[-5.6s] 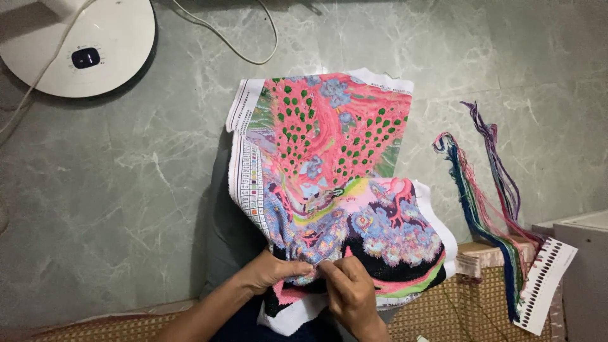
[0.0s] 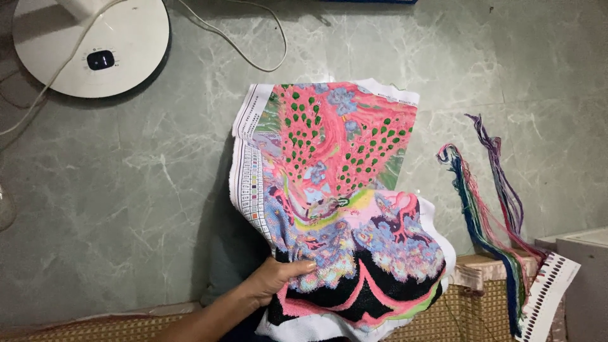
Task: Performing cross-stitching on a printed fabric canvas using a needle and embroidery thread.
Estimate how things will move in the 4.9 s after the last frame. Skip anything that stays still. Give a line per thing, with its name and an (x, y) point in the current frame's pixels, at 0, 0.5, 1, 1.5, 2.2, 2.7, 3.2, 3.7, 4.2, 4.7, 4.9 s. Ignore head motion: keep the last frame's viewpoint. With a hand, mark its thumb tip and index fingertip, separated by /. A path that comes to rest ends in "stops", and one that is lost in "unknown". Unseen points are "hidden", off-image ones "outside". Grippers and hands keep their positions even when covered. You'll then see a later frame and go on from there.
needle with pale embroidery thread: hidden hidden (353, 315) (321, 273) (329, 281) (388, 268) (326, 271) stops
left hand: (309, 268)/(316, 249) (310, 280)/(319, 256) (312, 279)/(319, 254) (318, 281)/(324, 255) (314, 281)/(323, 255) (315, 278)/(322, 250) stops

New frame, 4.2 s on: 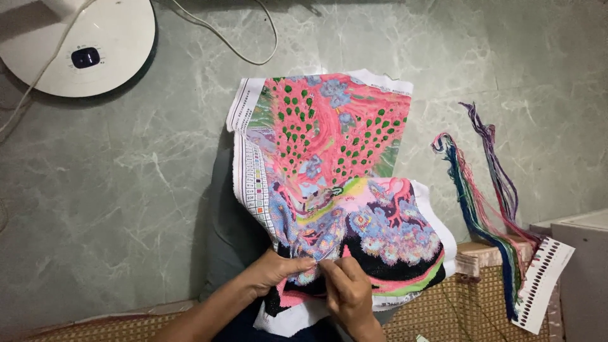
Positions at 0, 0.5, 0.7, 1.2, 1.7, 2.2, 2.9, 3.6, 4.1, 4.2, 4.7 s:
needle with pale embroidery thread: (317, 263) (319, 263) (318, 264) (319, 265) (318, 265) (319, 267) (313, 268) (385, 267) (341, 318) (334, 303) (317, 272)
left hand: (309, 265)/(316, 250) (309, 267)/(317, 244) (309, 268)/(316, 240) (311, 267)/(318, 254) (309, 267)/(314, 244) (311, 270)/(318, 241) (312, 269)/(317, 244) (315, 277)/(320, 234) (311, 274)/(318, 246) (311, 274)/(318, 247) (308, 272)/(316, 253)
right hand: (328, 274)/(322, 261) (325, 270)/(322, 268) (324, 270)/(322, 269) (324, 267)/(323, 270) (324, 268)/(326, 269) (324, 270)/(322, 273) (313, 271)/(313, 266) (436, 276)/(433, 267) (361, 329)/(362, 335) (351, 313)/(344, 310) (326, 282)/(321, 271)

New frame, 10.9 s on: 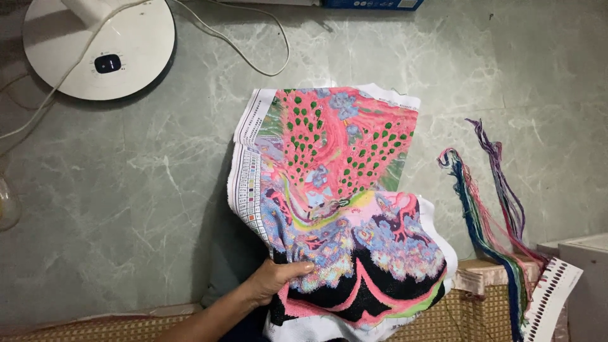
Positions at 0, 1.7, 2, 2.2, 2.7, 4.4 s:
needle with pale embroidery thread: hidden hidden hidden hidden (363, 320) (366, 334)
left hand: (307, 270)/(316, 252) (311, 277)/(318, 253) (313, 280)/(320, 251) (313, 280)/(319, 252) (311, 280)/(316, 247) (314, 285)/(324, 261)

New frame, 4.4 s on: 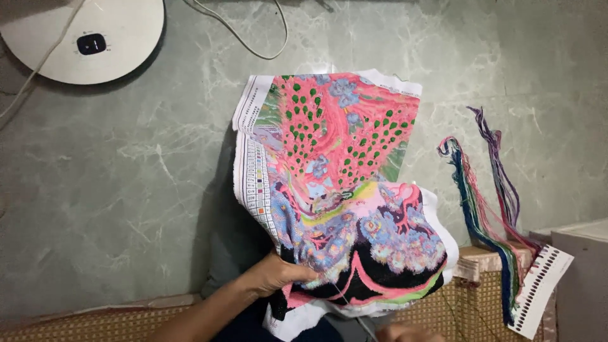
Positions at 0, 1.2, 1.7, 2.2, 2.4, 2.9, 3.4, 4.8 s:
needle with pale embroidery thread: (363, 323) (320, 267) (320, 264) (320, 266) (319, 267) (321, 266) (314, 272) (323, 270)
right hand: (391, 336)/outside (327, 274)/(322, 266) (326, 272)/(322, 262) (324, 271)/(324, 269) (323, 270)/(321, 268) (326, 271)/(327, 264) (315, 279)/(316, 273) (330, 279)/(326, 268)

